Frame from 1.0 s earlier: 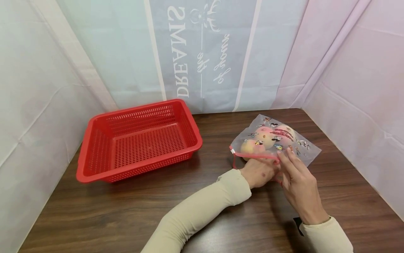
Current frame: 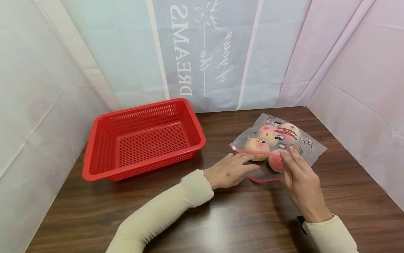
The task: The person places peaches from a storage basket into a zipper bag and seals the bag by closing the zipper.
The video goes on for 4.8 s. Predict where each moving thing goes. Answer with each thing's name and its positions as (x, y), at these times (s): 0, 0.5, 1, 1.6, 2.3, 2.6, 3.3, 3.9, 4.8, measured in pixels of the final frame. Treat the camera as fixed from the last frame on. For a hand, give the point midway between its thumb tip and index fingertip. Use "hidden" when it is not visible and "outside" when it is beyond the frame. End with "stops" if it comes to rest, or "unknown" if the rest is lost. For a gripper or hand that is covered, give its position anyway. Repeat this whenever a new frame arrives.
left hand: (258, 173) (244, 162) (235, 152) (234, 147) (236, 151) (241, 154) (244, 157) (243, 156) (240, 154)
right hand: (287, 159) (284, 159) (280, 156) (272, 158) (291, 165) (299, 164) (280, 164) (254, 161) (246, 156)

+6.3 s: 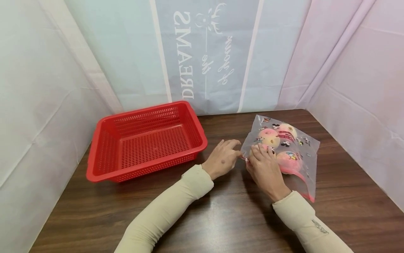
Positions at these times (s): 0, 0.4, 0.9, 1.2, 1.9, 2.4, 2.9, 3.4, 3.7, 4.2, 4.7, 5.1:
right hand: (253, 158) (255, 160) (255, 160) (256, 161) (258, 163) (259, 164) (262, 166) (264, 168) (265, 169) (266, 170) stops

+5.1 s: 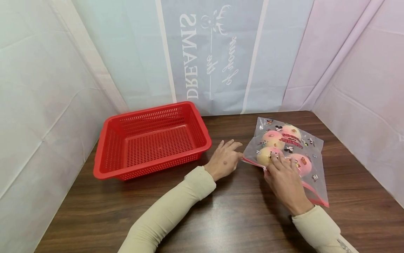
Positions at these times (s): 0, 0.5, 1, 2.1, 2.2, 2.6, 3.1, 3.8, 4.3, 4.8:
right hand: (271, 172) (273, 174) (275, 173) (276, 174) (277, 174) (278, 175) (281, 174) (282, 176) stops

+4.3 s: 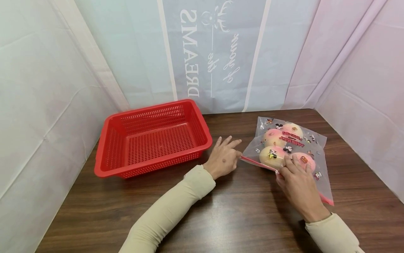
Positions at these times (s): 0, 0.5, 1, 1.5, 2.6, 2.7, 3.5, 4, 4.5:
right hand: (284, 175) (285, 178) (288, 179) (289, 180) (293, 182) (293, 182) (297, 184) (298, 184) (300, 185)

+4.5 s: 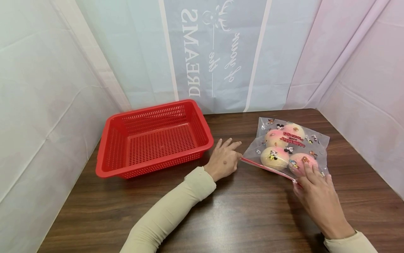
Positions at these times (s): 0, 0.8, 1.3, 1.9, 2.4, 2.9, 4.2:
right hand: (302, 186) (306, 189) (309, 190) (312, 192) (316, 194) (320, 194) (332, 198)

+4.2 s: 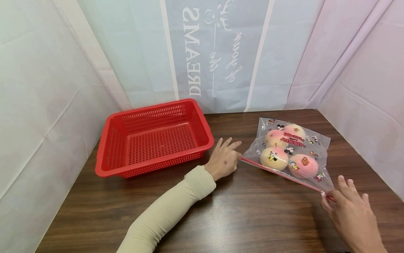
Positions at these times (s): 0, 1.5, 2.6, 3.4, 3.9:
left hand: (242, 159) (242, 159) (249, 160) (245, 167) (239, 172)
right hand: (332, 199) (342, 205) (332, 200) (314, 184) (302, 181)

